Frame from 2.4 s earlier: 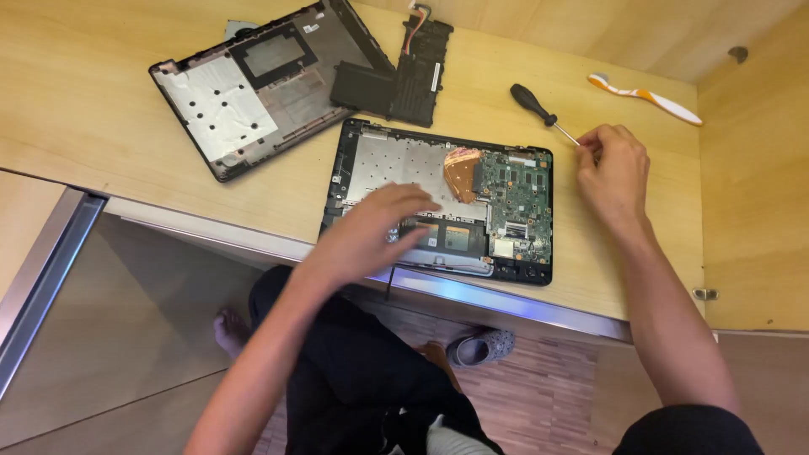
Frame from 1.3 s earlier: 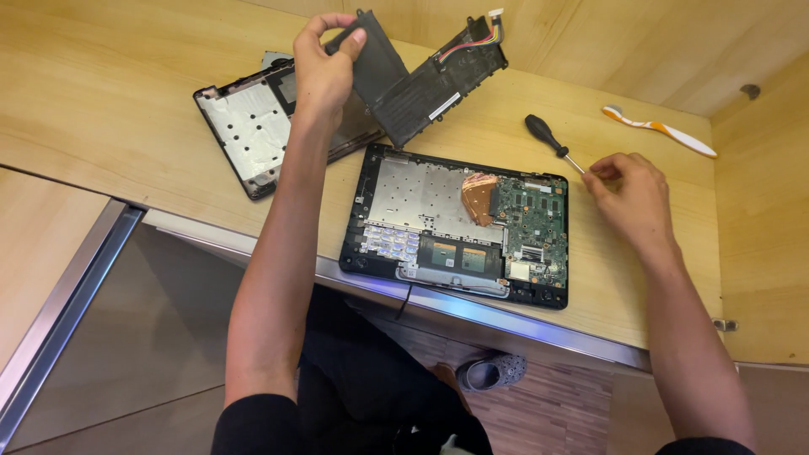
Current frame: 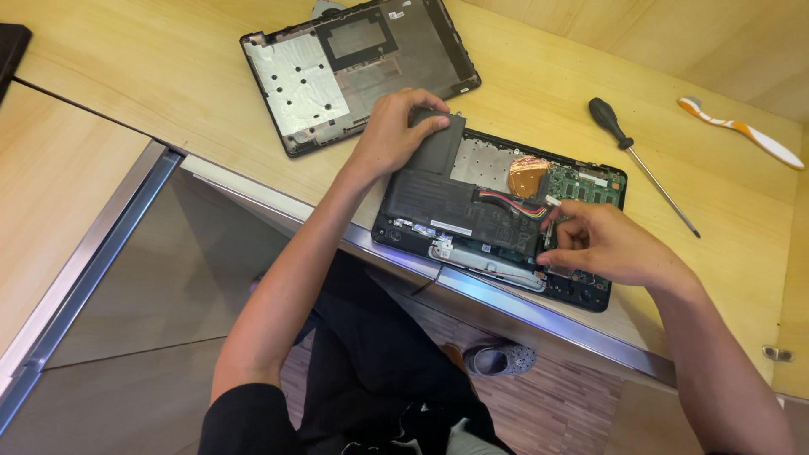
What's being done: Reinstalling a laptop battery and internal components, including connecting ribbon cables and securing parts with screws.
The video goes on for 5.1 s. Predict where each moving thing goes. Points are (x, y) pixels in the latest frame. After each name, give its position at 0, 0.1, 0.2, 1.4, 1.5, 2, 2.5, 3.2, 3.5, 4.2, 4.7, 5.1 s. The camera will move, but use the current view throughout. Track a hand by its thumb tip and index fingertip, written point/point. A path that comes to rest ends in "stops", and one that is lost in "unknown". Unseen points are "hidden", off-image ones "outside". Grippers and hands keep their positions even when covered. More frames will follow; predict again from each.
black L-shaped laptop battery: (445, 200) (446, 202) (444, 202) (449, 210) (448, 211) (460, 212) (464, 220) (472, 229) (472, 227) (455, 221) (458, 223) (466, 214)
left hand: (449, 119)/(449, 113) (450, 120)/(449, 115) (449, 123)/(447, 116) (453, 145)/(440, 123) (449, 147)/(440, 127) (473, 206)/(481, 164) (464, 252)/(474, 198) (476, 260)/(498, 208) (478, 258)/(496, 209) (457, 245)/(478, 211) (461, 243)/(480, 213) (464, 245)/(479, 234)
right hand: (539, 262)/(541, 240) (535, 263)/(540, 244) (536, 264)/(541, 244) (517, 258)/(518, 201) (518, 259)/(520, 204) (524, 268)/(523, 201) (536, 260)/(525, 207) (547, 259)/(536, 222) (541, 265)/(532, 215) (536, 273)/(523, 214) (555, 263)/(529, 214) (537, 266)/(524, 215)

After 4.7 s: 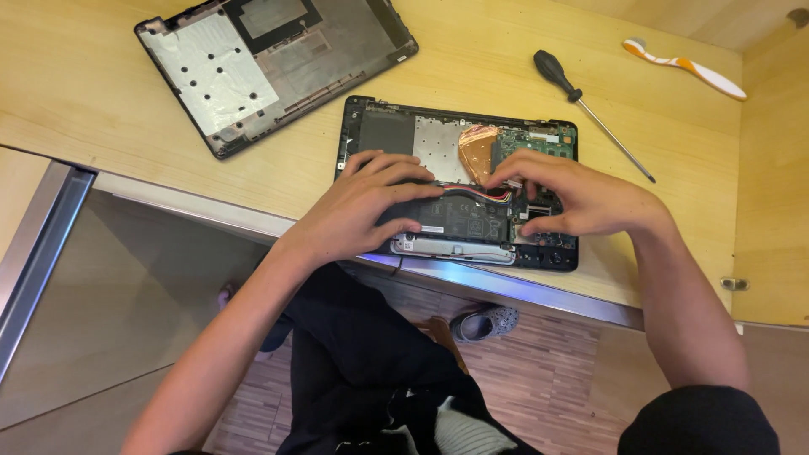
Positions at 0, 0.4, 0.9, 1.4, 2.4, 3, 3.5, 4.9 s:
black L-shaped laptop battery: (417, 209) (423, 197) (429, 213) (454, 199) stops
opened laptop body: (456, 183) (456, 183) (456, 183) (456, 183) (456, 183) (456, 183) (507, 191) (503, 190)
black-handled screwdriver: (592, 112) (592, 112) (592, 112) (592, 112) (606, 97) (628, 67) (599, 76) (584, 75)
left hand: (422, 230)/(437, 195) (425, 231)/(440, 217) (448, 243)/(447, 192) (416, 196)/(409, 155) (454, 221)/(440, 173) (442, 198)/(445, 161) (440, 195)/(445, 163) (440, 194)/(450, 170)
right hand: (520, 236)/(487, 189) (503, 242)/(483, 191) (519, 200)/(512, 192) (531, 141)/(533, 135) (647, 119)/(642, 115) (642, 104)/(637, 95) (607, 110)/(604, 107) (606, 110)/(599, 101)

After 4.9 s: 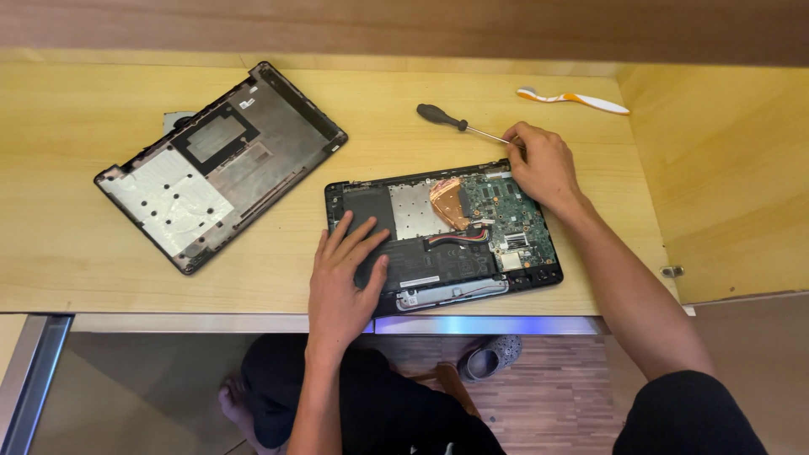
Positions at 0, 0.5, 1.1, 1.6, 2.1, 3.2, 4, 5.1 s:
left hand: (386, 257)/(389, 234) (388, 257)/(392, 233) (388, 258)/(390, 234) (426, 261)/(401, 229) (477, 247)/(475, 241) (471, 241)/(472, 243) (476, 243)/(475, 224) (478, 250)/(470, 228)
right hand: (513, 148)/(506, 141) (508, 148)/(503, 142) (506, 149)/(501, 144) (506, 148)/(501, 143) (507, 152)/(504, 148) (486, 223)/(484, 220) (488, 222)/(485, 221) (485, 215)/(487, 212)

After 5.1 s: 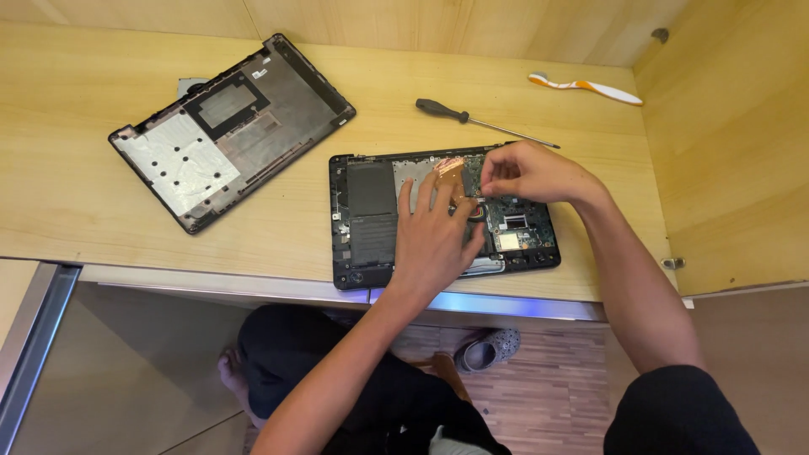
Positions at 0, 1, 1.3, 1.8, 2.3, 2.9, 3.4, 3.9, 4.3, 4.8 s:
laptop bottom cover: (231, 133) (231, 133) (231, 133) (231, 133) (231, 133) (231, 133) (231, 133) (199, 93) (166, 89) (173, 110)
black-handled screwdriver: (485, 124) (485, 124) (485, 124) (485, 124) (483, 123) (477, 110) (542, 33) (557, 34) (545, 40) (540, 42)
left hand: (475, 226)/(469, 204) (475, 228)/(467, 203) (486, 226)/(473, 207) (478, 229)/(475, 204) (474, 237)/(467, 200) (378, 248)/(372, 211) (336, 189)/(329, 144) (216, 107)/(203, 109) (180, 95)/(177, 90) (199, 146)/(195, 135)
right hand: (486, 195)/(488, 192) (491, 193)/(491, 182) (567, 97)/(579, 102) (550, 139)/(548, 129) (541, 145)/(541, 138) (548, 145)/(533, 141) (531, 120)/(534, 116) (533, 121)/(533, 115) (524, 128)/(526, 122) (525, 128)/(528, 123)

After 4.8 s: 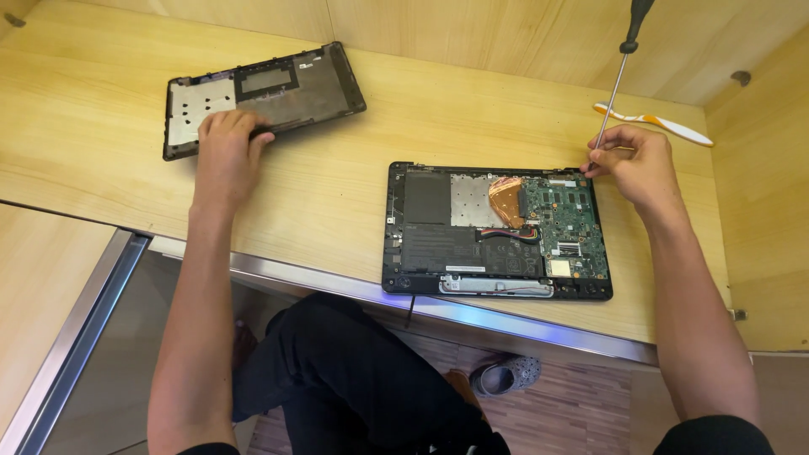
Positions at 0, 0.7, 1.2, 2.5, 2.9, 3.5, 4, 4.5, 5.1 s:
opened laptop body: (496, 231) (496, 231) (484, 236) (509, 206) (506, 219) (490, 229) (498, 226) stops
black-handled screwdriver: (621, 71) (613, 99) (622, 104) (665, 101) (671, 100) (658, 95) (748, 100) (711, 127) (671, 127)
left hand: (271, 136)/(269, 125) (414, 231)/(419, 216) (406, 240)/(372, 204) (411, 214)/(413, 155) (406, 226)/(419, 185) (416, 234)/(411, 220) (504, 202)/(519, 167) (535, 210)/(548, 142) (537, 214)/(540, 174)
right hand: (588, 155)/(592, 150) (597, 178)/(605, 167) (590, 186)/(596, 178) (614, 171)/(630, 163) (624, 184)/(632, 178) (573, 157)/(568, 154) (640, 140)/(639, 136) (615, 152)/(629, 145) (589, 157)/(603, 149)

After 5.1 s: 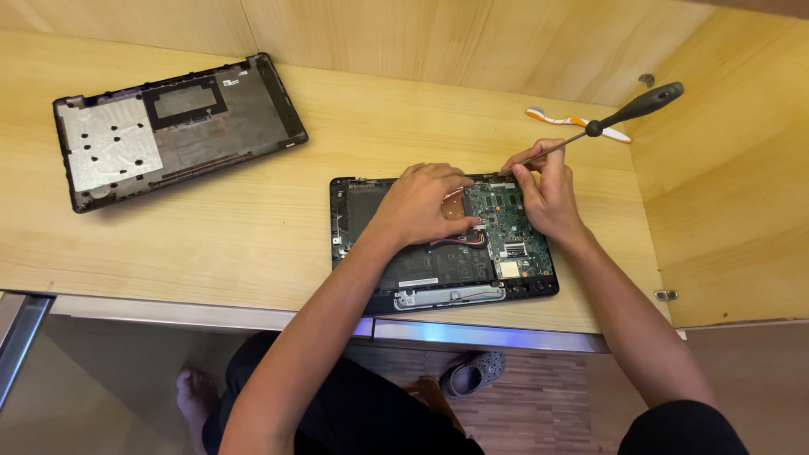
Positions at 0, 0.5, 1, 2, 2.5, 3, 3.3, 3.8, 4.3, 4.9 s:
black-handled screwdriver: (580, 135) (585, 125) (580, 128) (563, 121) (552, 119) (552, 122) (568, 119) (565, 123) (594, 110) (448, 93)
left hand: (475, 224)/(473, 184) (475, 224)/(475, 184) (474, 218)/(473, 184) (554, 134)/(574, 126) (552, 139)/(536, 138) (557, 143)/(554, 135) (560, 129)/(579, 121) (567, 141)/(575, 100) (514, 125)/(540, 107) (374, 199)/(370, 174)
right hand: (515, 164)/(527, 156) (526, 160)/(538, 149) (524, 162)/(534, 154) (531, 170)/(526, 175) (527, 164)/(530, 153) (522, 165)/(516, 162) (531, 157)/(534, 166) (533, 156)/(529, 155) (533, 152)/(541, 142) (411, 141)/(407, 135)

